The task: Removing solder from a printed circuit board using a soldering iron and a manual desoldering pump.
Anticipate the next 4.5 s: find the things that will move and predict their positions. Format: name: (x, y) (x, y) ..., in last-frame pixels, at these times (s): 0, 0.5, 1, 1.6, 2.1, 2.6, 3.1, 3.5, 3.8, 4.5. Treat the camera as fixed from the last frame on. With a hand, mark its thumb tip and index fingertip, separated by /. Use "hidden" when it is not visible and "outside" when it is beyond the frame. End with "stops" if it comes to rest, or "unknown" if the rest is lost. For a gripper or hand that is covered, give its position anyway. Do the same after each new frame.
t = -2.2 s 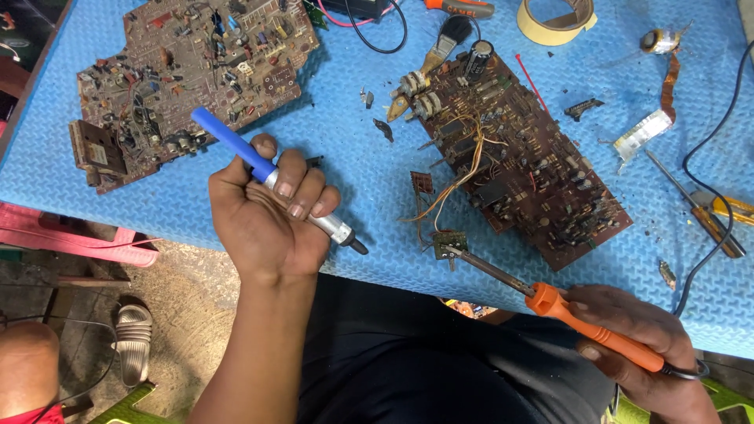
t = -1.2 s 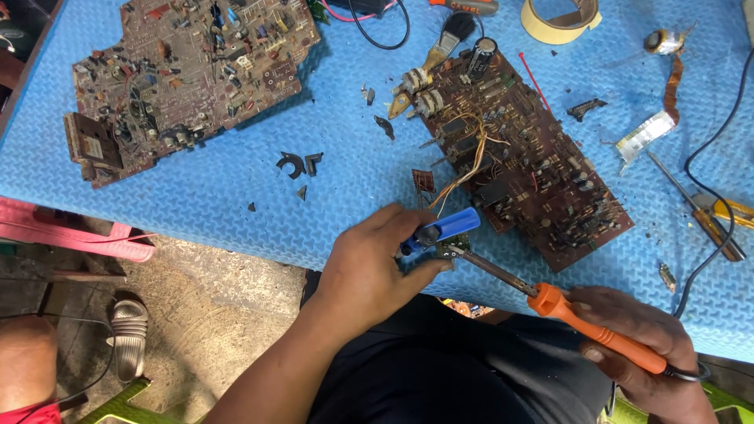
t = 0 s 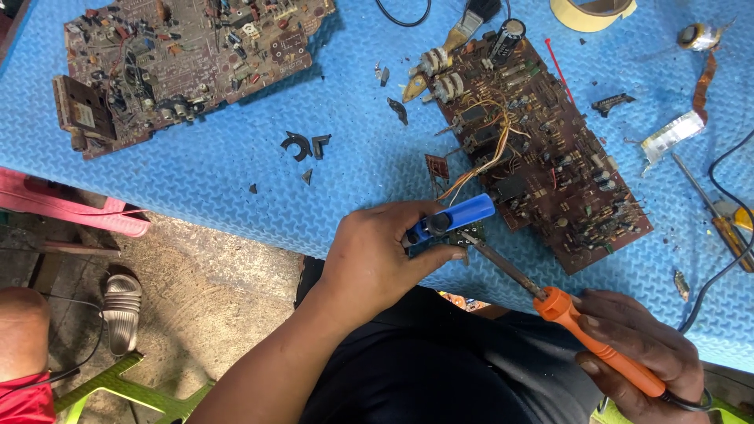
blue and silver desoldering pump: (436, 227) (436, 227) (435, 232) (400, 217) (299, 160) (310, 170) (326, 177) (342, 188) (349, 192) (360, 203)
left hand: (461, 257)/(440, 208) (460, 256)/(442, 210) (457, 261)/(444, 210) (428, 249)/(418, 204) (294, 139)/(332, 108) (301, 154)/(333, 123) (322, 162)/(343, 135) (354, 173)/(358, 172) (360, 177)/(363, 179) (380, 197)/(384, 196)

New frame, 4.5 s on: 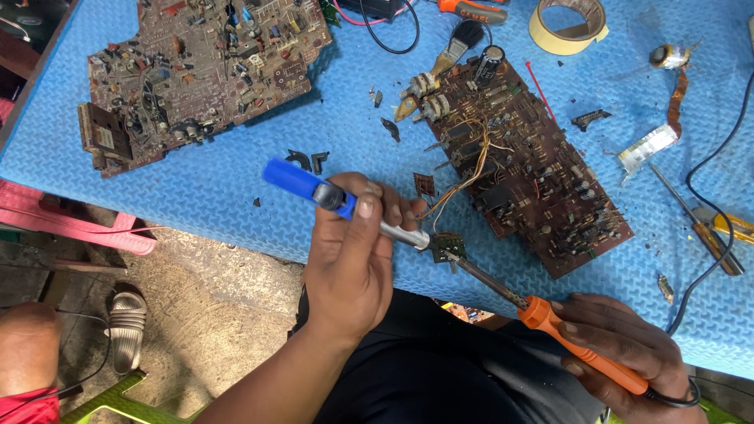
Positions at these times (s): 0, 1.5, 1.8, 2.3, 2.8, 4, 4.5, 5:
blue and silver desoldering pump: (353, 210) (459, 354) (387, 316) (382, 235) (459, 253) (430, 219) stops
orange-handled soldering iron: (550, 320) (550, 319) (545, 319) (620, 308) (610, 306) (568, 312) stops
small green circuit board with wires: (448, 246) (448, 246) (448, 246) (448, 246) (471, 235) (460, 235) stops
left hand: (372, 203)/(375, 203) (499, 376)/(506, 342) (432, 321)/(444, 292) (413, 258)/(408, 236) (469, 280)/(455, 227) (451, 257)/(440, 206) (450, 254)/(442, 209) (442, 248)/(452, 212)
right hand: (569, 373)/(568, 323) (569, 370)/(566, 324) (563, 367)/(556, 324) (662, 351)/(653, 305) (650, 348)/(641, 304) (594, 348)/(591, 309) (587, 349)/(583, 307) (589, 347)/(589, 306)

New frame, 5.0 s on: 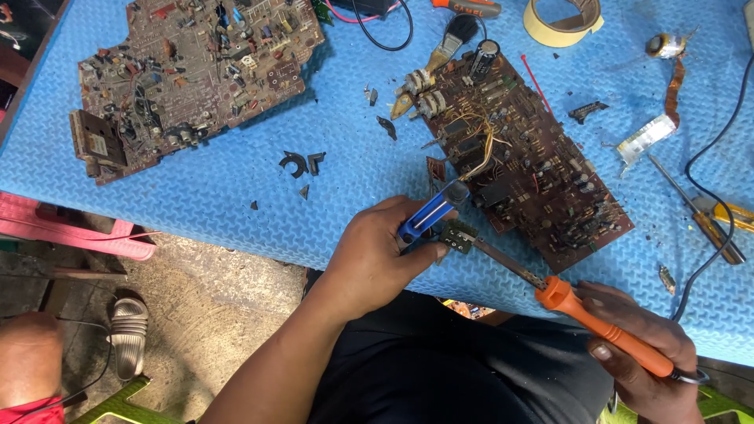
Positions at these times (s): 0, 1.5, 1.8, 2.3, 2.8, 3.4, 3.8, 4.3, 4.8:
blue and silver desoldering pump: (429, 216) (363, 195) (306, 208) (286, 192) (307, 189) (327, 194) (342, 199) (359, 213) (384, 225)
left hand: (442, 246)/(451, 209) (346, 209)/(386, 229) (273, 168)/(323, 242) (254, 157)/(278, 147) (277, 154)/(290, 149) (321, 172)/(319, 138) (358, 193)/(356, 174) (385, 209)/(379, 193) (418, 223)/(407, 210)

